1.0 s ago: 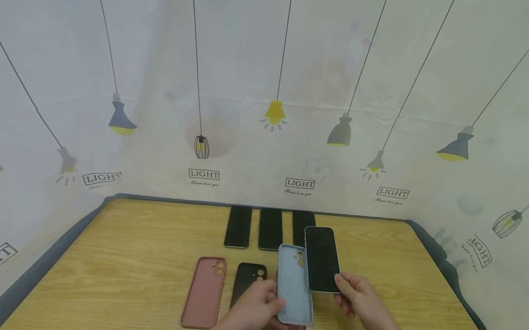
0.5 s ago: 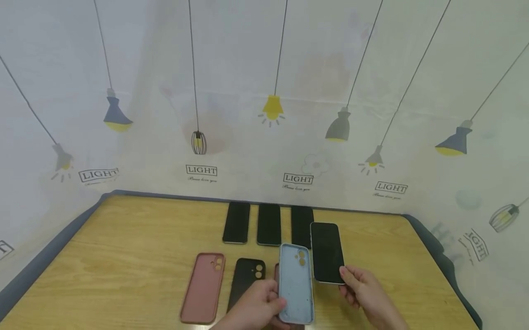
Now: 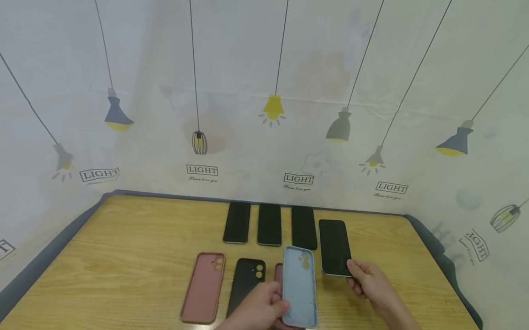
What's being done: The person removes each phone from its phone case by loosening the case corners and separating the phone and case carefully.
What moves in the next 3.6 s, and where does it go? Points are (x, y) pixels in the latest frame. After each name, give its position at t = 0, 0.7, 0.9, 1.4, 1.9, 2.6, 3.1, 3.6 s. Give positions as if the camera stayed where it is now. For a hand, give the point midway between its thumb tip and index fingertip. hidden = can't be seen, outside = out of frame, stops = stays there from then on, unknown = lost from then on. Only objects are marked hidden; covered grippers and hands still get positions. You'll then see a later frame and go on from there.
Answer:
black-screen smartphone: (335, 247) (340, 242) (339, 240) (338, 235) (338, 230) stops
light blue phone case: (299, 286) (303, 288) (303, 288) (304, 288) (304, 289) (306, 289) stops
right hand: (341, 263) (345, 252) (345, 250) (343, 245) (344, 243) (348, 245) (350, 244) (343, 245)

